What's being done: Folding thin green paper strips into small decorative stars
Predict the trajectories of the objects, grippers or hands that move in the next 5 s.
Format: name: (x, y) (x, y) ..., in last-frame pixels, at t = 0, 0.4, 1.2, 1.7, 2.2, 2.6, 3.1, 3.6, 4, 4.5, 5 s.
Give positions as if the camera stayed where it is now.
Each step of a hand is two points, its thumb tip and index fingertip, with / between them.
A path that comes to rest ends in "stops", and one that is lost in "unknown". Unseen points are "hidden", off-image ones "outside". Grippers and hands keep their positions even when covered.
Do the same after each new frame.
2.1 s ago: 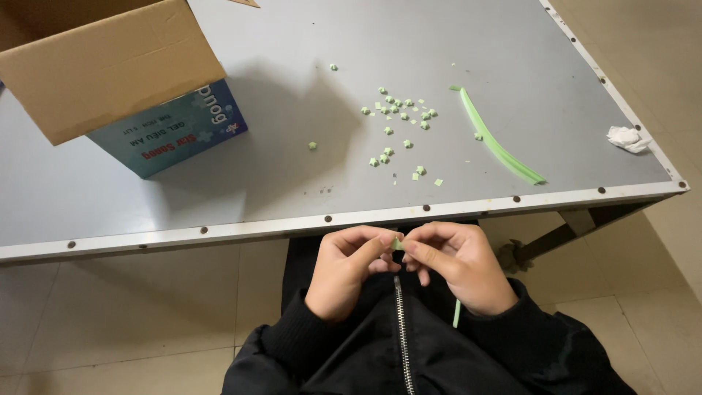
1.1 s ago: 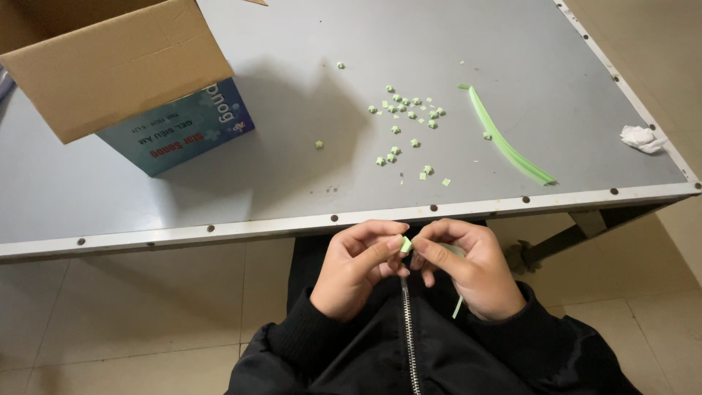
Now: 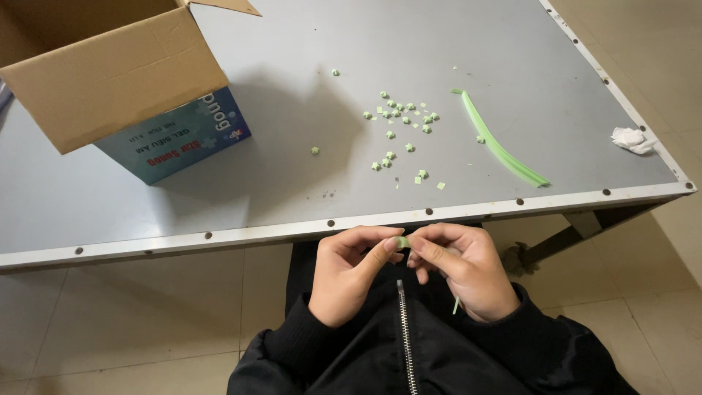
left hand: (396, 242)/(399, 230) (406, 249)/(416, 242) (394, 233)/(397, 231) (399, 243)/(414, 248) (399, 243)/(403, 233) (400, 243)/(407, 241) (399, 244)/(404, 241) (401, 251)/(410, 247) (399, 243)/(410, 243) (394, 238)/(399, 235) (398, 241)/(404, 238)
right hand: (413, 240)/(407, 242) (407, 249)/(406, 253) (412, 238)/(408, 243) (409, 245)/(418, 251) (411, 241)/(405, 243) (412, 241)/(406, 246) (413, 242)/(408, 244) (409, 248)/(408, 254) (408, 246)/(420, 254) (408, 242)/(405, 246) (412, 238)/(407, 243)

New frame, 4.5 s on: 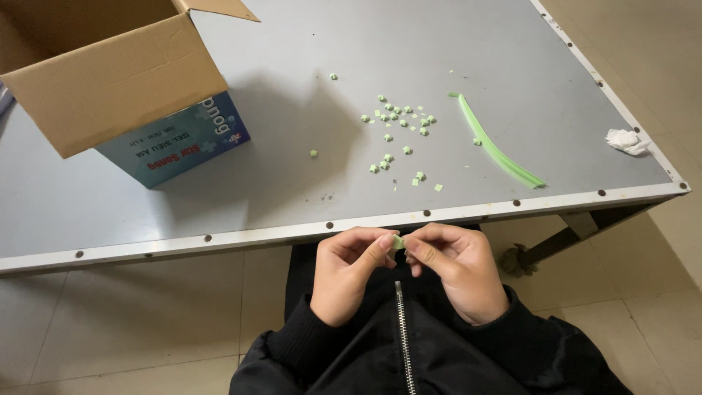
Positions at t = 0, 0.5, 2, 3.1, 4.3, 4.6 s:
right hand: (406, 243)/(402, 246) (409, 239)/(404, 244) (408, 238)/(404, 246) (405, 238)/(400, 245) (408, 235)/(404, 247) (405, 244)/(412, 257)

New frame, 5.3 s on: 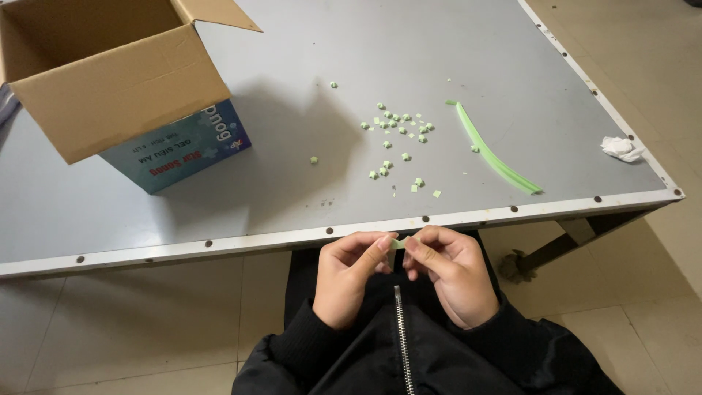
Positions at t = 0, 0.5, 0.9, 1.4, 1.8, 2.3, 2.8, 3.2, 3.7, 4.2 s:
light green paper strip being folded into a star: (398, 244) (396, 243) (398, 250) (399, 246) (397, 243) (400, 260) (403, 262) (403, 252) (395, 247) (403, 254)
left hand: (389, 240)/(396, 238) (385, 239)/(393, 237) (392, 248)/(398, 241) (398, 248)/(402, 237) (393, 244)/(394, 235) (394, 255)/(399, 260) (397, 260)/(405, 249) (398, 261)/(397, 237) (389, 253)/(383, 232) (398, 258)/(394, 247)
right hand: (408, 242)/(409, 256) (406, 242)/(405, 256) (405, 247)/(409, 259) (408, 241)/(406, 248) (407, 241)/(404, 251) (404, 257)/(404, 271) (402, 264)/(406, 261) (407, 250)/(401, 255) (407, 250)/(400, 241) (402, 262)/(401, 243)

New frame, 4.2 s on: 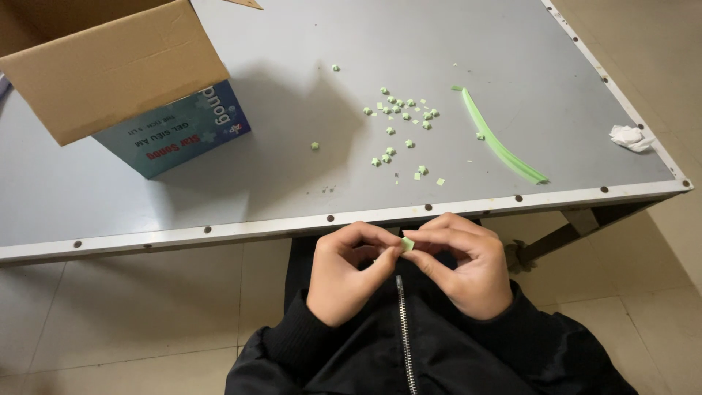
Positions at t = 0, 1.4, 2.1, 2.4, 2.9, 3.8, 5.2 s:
light green paper strip being folded into a star: (407, 244) (408, 258) (406, 261) (407, 258) stops
left hand: (401, 248)/(398, 236) (400, 256)/(394, 254) (401, 261)/(395, 256) (401, 259)/(398, 251) (399, 258)/(400, 241) (400, 253)/(395, 229) (404, 258)/(399, 229)
right hand: (406, 251)/(405, 232) (403, 266)/(407, 247) (399, 271)/(405, 253) (400, 269)/(406, 251) (404, 266)/(408, 248) (402, 262)/(403, 245) (407, 256)/(403, 241)

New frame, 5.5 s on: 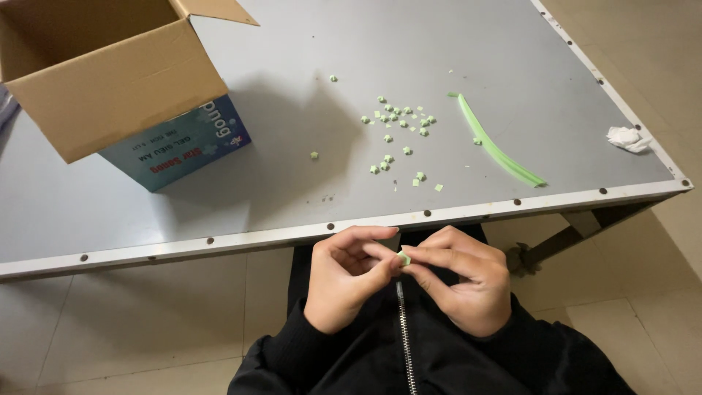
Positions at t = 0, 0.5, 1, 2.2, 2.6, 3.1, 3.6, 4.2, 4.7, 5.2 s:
light green paper strip being folded into a star: (404, 259) (370, 233) (399, 246) (409, 256) (409, 255) (409, 259) (407, 261) (408, 267) (419, 272) (417, 274)
left hand: (401, 259)/(396, 236) (364, 235)/(354, 209) (394, 246)/(381, 221) (393, 252)/(395, 255) (392, 252)/(395, 255) (393, 255)/(397, 259) (392, 259)/(394, 264) (389, 263)/(390, 268) (403, 270)/(404, 270) (402, 270)/(403, 272)
right hand: (404, 261)/(403, 247) (424, 249)/(427, 224) (399, 268)/(404, 236) (405, 265)/(408, 246) (405, 264)/(408, 247) (406, 266)/(407, 250) (404, 269)/(402, 253) (405, 281)/(402, 255) (415, 283)/(419, 272) (411, 284)/(413, 273)

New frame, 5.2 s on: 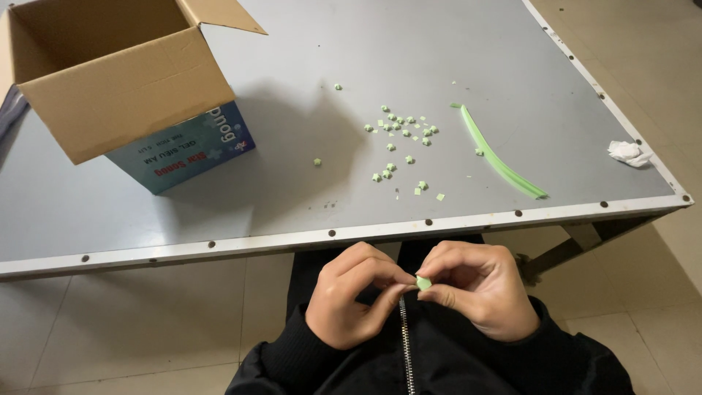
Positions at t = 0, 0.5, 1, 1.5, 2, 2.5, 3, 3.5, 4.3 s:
light green paper strip being folded into a star: (423, 283) (421, 282) (427, 285) (424, 281) (420, 276) (426, 284) (427, 283) (426, 285) (417, 260)
left hand: (409, 279)/(410, 280) (404, 275)/(403, 280) (410, 280)/(410, 280) (410, 281)/(411, 281) (405, 270)/(404, 277) (410, 279)/(408, 280) (417, 281)/(415, 281) (415, 281)/(414, 283) (417, 261)/(414, 261)
right hand: (417, 293)/(420, 282) (414, 294)/(418, 281) (424, 298)/(425, 282) (420, 294)/(423, 280) (412, 288)/(418, 275) (421, 296)/(417, 275) (419, 294)/(421, 279) (418, 296)/(420, 281) (412, 264)/(411, 253)

